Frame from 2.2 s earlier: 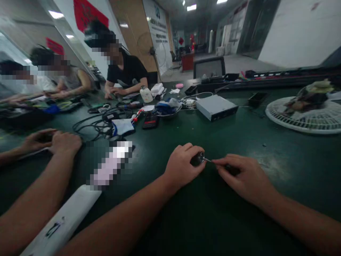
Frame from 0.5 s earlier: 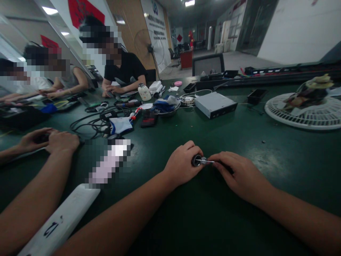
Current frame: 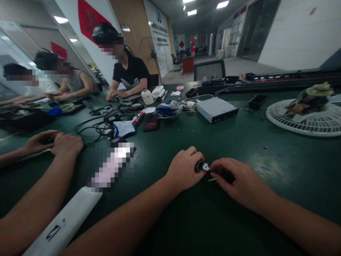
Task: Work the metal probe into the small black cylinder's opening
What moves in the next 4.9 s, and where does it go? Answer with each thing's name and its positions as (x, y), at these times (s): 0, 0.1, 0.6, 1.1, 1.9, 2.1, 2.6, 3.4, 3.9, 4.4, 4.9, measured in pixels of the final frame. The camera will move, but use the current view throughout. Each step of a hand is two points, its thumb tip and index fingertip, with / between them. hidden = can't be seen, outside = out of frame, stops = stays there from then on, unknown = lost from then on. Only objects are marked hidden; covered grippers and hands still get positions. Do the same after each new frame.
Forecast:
small black cylinder: (199, 166) (200, 168) (202, 172) (204, 173) (198, 158) (195, 156) (196, 163) (198, 165) (198, 167) (199, 169) (199, 169)
metal probe with dark handle: (224, 176) (224, 176) (227, 180) (233, 183) (224, 161) (221, 165) (221, 170) (222, 171) (221, 176) stops
small black and metal cap: (206, 167) (208, 168) (209, 172) (213, 175) hidden hidden hidden hidden hidden hidden hidden
left hand: (205, 170)/(202, 164) (206, 171)/(203, 166) (210, 176)/(202, 171) (211, 177)/(206, 169) (204, 162)/(200, 154) (200, 159)/(197, 151) (202, 162)/(200, 162) (207, 167)/(207, 161) (207, 167)/(201, 167) stops
right hand: (216, 175)/(211, 169) (215, 175)/(210, 169) (216, 179)/(214, 177) (217, 177)/(211, 171) (223, 163)/(216, 156) (220, 166)/(210, 160) (218, 172)/(206, 166) (219, 173)/(207, 166) (218, 176)/(205, 170) (219, 177)/(205, 172) (222, 177)/(207, 170)

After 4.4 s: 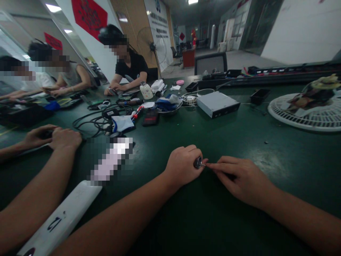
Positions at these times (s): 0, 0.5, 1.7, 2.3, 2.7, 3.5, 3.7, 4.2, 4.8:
small black cylinder: (198, 163) (199, 163) (200, 164) (197, 160) (195, 155) (207, 159) (207, 160) (209, 165) (195, 147)
metal probe with dark handle: (221, 172) (222, 171) (222, 171) (217, 170) (217, 167) (229, 155) (229, 155) (227, 157) (222, 161)
left hand: (206, 161)/(199, 162) (205, 160)/(200, 161) (204, 159)/(200, 160) (203, 157)/(197, 159) (204, 154)/(195, 152) (207, 164)/(207, 156) (209, 167)/(209, 157) (213, 170)/(213, 161) (198, 151)/(198, 144)
right hand: (219, 171)/(205, 166) (221, 171)/(207, 164) (220, 171)/(209, 165) (215, 174)/(206, 163) (216, 171)/(212, 169) (220, 160)/(215, 157) (220, 161)/(216, 157) (216, 164)/(217, 159) (220, 162)/(211, 157)

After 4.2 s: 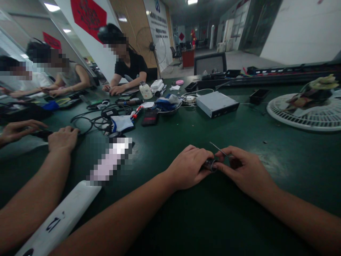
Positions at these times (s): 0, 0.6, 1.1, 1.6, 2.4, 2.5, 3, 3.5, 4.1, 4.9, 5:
small black cylinder: (209, 164) (195, 147) (198, 150) (197, 151) (198, 153) (198, 153) (199, 154) (198, 155) (195, 149) (205, 157) (206, 161)
metal probe with dark handle: (226, 156) (222, 161) (223, 160) (222, 162) (222, 163) (221, 163) (222, 161) (221, 164) (220, 158) (227, 156) (225, 156)
small black and metal cap: hidden hidden hidden hidden hidden hidden hidden hidden (217, 175) (216, 155) hidden
left hand: (212, 170)/(213, 161) (197, 151)/(197, 144) (198, 154)/(201, 148) (197, 153)/(201, 148) (198, 154)/(202, 150) (197, 154)/(201, 150) (197, 155)/(203, 150) (194, 156)/(202, 152) (194, 153)/(198, 146) (209, 163)/(212, 153) (210, 167)/(212, 156)
right hand: (216, 164)/(216, 159) (219, 162)/(211, 157) (220, 160)/(211, 157) (219, 163)/(209, 159) (218, 164)/(208, 159) (218, 164)/(208, 161) (220, 162)/(211, 159) (217, 165)/(207, 162) (218, 163)/(213, 155) (218, 158)/(216, 155) (218, 161)/(215, 159)

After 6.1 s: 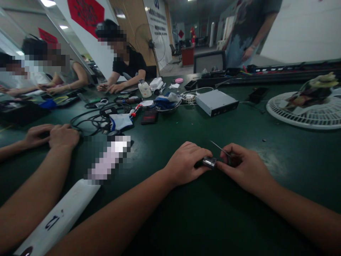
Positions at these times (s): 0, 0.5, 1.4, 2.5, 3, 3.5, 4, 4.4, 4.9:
small black cylinder: (208, 162) (194, 144) (199, 149) (198, 152) (194, 153) (194, 150) (205, 156) (208, 163) (195, 146)
metal probe with dark handle: (227, 154) (220, 158) (222, 159) (220, 163) (220, 156) (224, 149) (226, 160) (228, 161) (221, 158)
left hand: (211, 167)/(212, 159) (195, 147)/(195, 140) (198, 151)/(203, 144) (198, 154)/(202, 148) (201, 151)/(199, 150) (194, 154)/(195, 143) (207, 161)/(211, 153) (212, 167)/(214, 158) (199, 149)/(200, 141)
right hand: (216, 163)/(220, 160) (219, 160)/(211, 156) (219, 160)/(210, 156) (218, 165)/(207, 160) (219, 159)/(213, 153) (220, 156)/(222, 154) (218, 161)/(213, 157) (217, 163)/(217, 163) (220, 159)/(212, 156)

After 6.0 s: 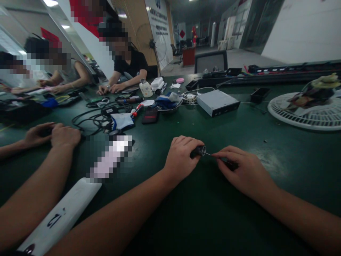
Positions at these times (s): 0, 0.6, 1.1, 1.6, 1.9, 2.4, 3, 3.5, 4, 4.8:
small black cylinder: (199, 151) (198, 152) (200, 152) (200, 153) (201, 154) (200, 151) (197, 150) (194, 146) (198, 150) (206, 160)
left hand: (199, 153)/(203, 147) (199, 154)/(204, 148) (200, 154)/(205, 149) (199, 155)/(205, 149) (200, 157)/(207, 149) (203, 156)/(205, 148) (197, 153)/(203, 147) (197, 149)/(198, 142) (200, 154)/(203, 146) (210, 166)/(213, 156)

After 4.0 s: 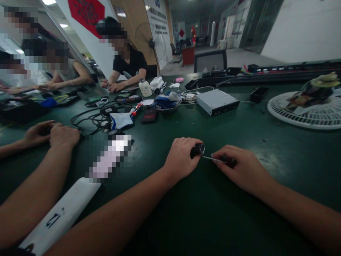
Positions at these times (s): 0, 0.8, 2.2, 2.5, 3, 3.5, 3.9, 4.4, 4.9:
small black cylinder: (198, 149) (205, 159) (196, 151) (197, 152) (199, 152) (196, 150) stops
small black and metal cap: hidden hidden hidden hidden hidden hidden hidden (202, 152) (214, 145)
left hand: (200, 153)/(203, 146) (210, 165)/(213, 155) (196, 153)/(199, 148) (197, 154)/(202, 149) (200, 155)/(205, 148) (197, 152)/(201, 147) (197, 153)/(202, 149) (197, 153)/(202, 148) (197, 152)/(202, 145)
right hand: (218, 162)/(213, 161) (217, 162)/(212, 160) (219, 164)/(211, 160) (220, 161)/(212, 157) (220, 161)/(213, 157) (221, 160)/(214, 157) (219, 162)/(211, 158) (220, 164)/(209, 160) (220, 159)/(213, 152)

